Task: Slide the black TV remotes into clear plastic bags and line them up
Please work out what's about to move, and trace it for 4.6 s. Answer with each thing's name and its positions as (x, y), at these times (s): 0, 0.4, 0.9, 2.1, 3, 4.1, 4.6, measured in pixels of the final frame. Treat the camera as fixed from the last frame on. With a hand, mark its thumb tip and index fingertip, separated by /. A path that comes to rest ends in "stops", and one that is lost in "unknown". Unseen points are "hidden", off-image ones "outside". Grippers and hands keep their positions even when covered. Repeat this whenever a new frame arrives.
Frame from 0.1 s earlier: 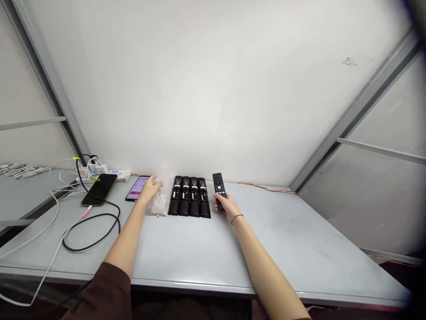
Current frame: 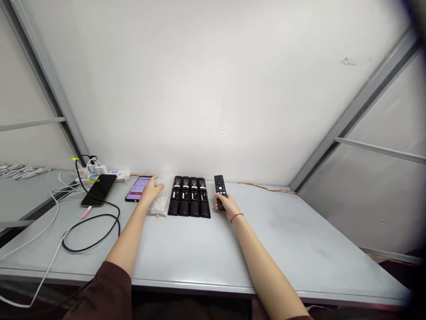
black TV remote: (221, 192) (219, 192) (218, 193) (197, 195) (187, 195) (191, 181) (227, 215)
black battery cover: hidden hidden hidden hidden (191, 209) (211, 206) (238, 210)
right hand: (213, 194)/(218, 196) (212, 195)/(216, 196) (212, 196)/(216, 197) (202, 190)/(192, 203) (186, 202)/(188, 202) (203, 198)/(203, 199) (232, 205)/(233, 202)

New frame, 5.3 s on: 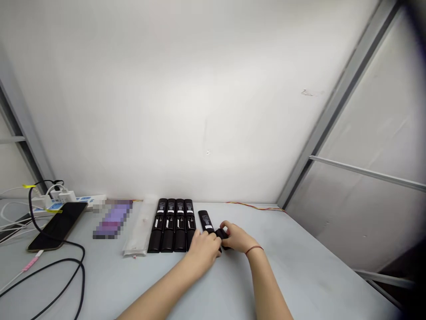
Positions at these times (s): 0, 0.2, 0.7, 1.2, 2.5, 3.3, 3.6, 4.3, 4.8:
black TV remote: (208, 228) (202, 219) stops
black battery cover: (223, 237) (220, 238) (210, 245) (204, 241) stops
left hand: (220, 252)/(220, 250) (210, 236)/(212, 235) (204, 229)/(204, 227) (191, 250)/(195, 239) (181, 276)/(177, 286) stops
right hand: (226, 243)/(220, 231) (224, 245)/(218, 232) (215, 258)/(208, 239) (204, 251)/(204, 236) (189, 288)/(191, 288) (188, 285)/(190, 286) (188, 285)/(190, 286) (187, 284)/(189, 286) (204, 252)/(200, 235)

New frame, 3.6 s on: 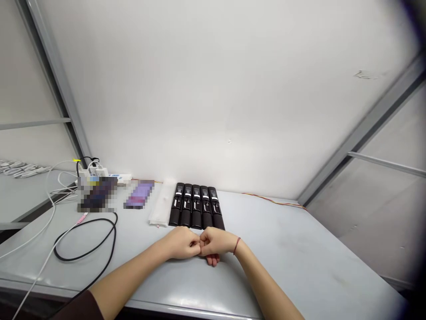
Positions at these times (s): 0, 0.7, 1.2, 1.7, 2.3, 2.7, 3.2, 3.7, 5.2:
black TV remote: (216, 205) (216, 205) (216, 205) (216, 205) (217, 210) (218, 210) (225, 198) (189, 200) (181, 199)
black battery cover: (218, 221) (218, 221) (218, 221) (219, 222) (224, 229) (225, 231) (226, 230) (217, 216) (194, 212)
left hand: (198, 245)/(193, 254) (197, 245)/(193, 254) (196, 246)/(192, 253) (200, 244)/(195, 251) (221, 204)/(217, 202) (222, 207)/(220, 203) (226, 204)/(224, 194) (186, 189)/(195, 192) (178, 190)/(178, 189)
right hand: (202, 256)/(205, 257) (202, 255)/(204, 257) (218, 232)/(215, 219) (222, 232)/(217, 214) (229, 239)/(222, 223) (230, 241)/(222, 225) (229, 241)/(225, 225) (216, 225)/(212, 209) (188, 214)/(188, 200)

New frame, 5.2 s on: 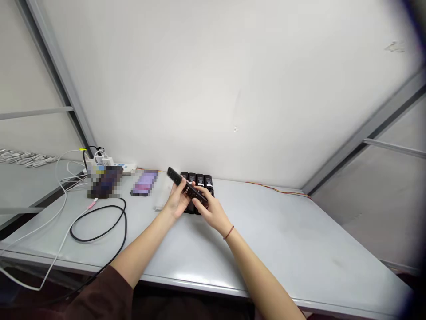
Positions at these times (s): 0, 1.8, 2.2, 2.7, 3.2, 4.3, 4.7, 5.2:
black TV remote: (187, 187) (200, 197) (207, 199) (203, 202) (193, 211) (191, 212) (193, 206) (182, 190)
clear plastic bag: (164, 191) (164, 191) (168, 191) (168, 178) (161, 179) (173, 182) (186, 186) (183, 191)
left hand: (183, 178)/(184, 178) (196, 188)/(197, 182) (171, 188)/(165, 189) (168, 178)/(165, 179) (160, 176)/(162, 171) (171, 178)/(175, 174) (184, 184)/(191, 184) (174, 181)/(188, 182)
right hand: (194, 201)/(193, 187) (194, 203)/(196, 196) (198, 197)/(203, 197) (194, 203)/(199, 200) (188, 219)/(188, 211) (186, 205)/(187, 209) (200, 192)/(197, 196) (190, 209)/(189, 190)

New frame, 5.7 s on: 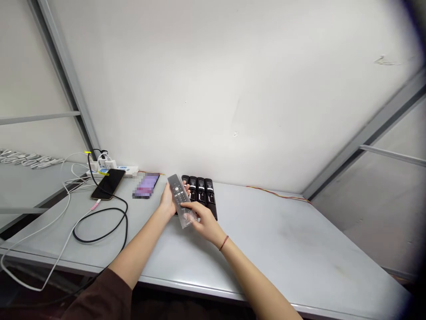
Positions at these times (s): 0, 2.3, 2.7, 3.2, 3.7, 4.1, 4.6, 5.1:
black TV remote: (180, 197) (183, 193) (185, 191) (187, 189) (187, 189) (192, 192) (206, 187) (247, 197)
clear plastic bag: (182, 201) (186, 201) (187, 198) (187, 198) (187, 192) (193, 195) (206, 188) (247, 198)
left hand: (171, 181)/(184, 181) (181, 186)/(190, 185) (182, 184)/(192, 185) (187, 184)/(194, 183) (188, 184)/(193, 184) (194, 185)/(197, 184) (202, 194)/(201, 192) (200, 196)/(201, 193)
right hand: (189, 215)/(180, 205) (223, 200)/(216, 185) (187, 211)/(189, 190) (188, 222)/(180, 216) (189, 217)/(179, 214) (189, 211)/(189, 219) (200, 197)/(197, 195) (252, 198)/(251, 196)

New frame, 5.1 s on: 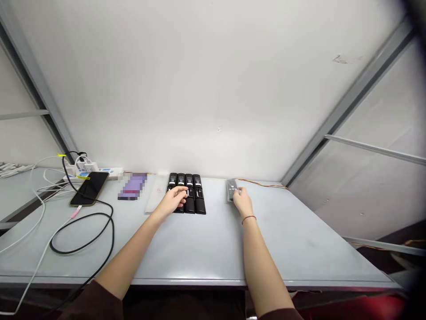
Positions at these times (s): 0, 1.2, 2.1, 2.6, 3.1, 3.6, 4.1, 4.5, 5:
black TV remote: (198, 191) (198, 191) (199, 190) (210, 193) (175, 187) (174, 187) (180, 189) (177, 188) (183, 186)
black battery cover: (200, 206) (200, 206) (202, 207) (207, 231) (192, 199) (177, 201) (180, 202) hidden hidden
left hand: (187, 192)/(188, 190) (187, 194)/(189, 190) (201, 188)/(200, 189) (212, 201)/(211, 191) (171, 179)/(182, 182) (170, 179)/(183, 184) (177, 182)/(187, 185) (175, 180)/(173, 178) (173, 180)/(172, 180)
right hand: (237, 190)/(236, 188) (229, 190)/(228, 186) (201, 217)/(202, 204) (209, 241)/(206, 226) (194, 205)/(191, 190) (179, 209)/(175, 196) (180, 213)/(180, 190) (183, 200)/(181, 191) (196, 189)/(194, 182)

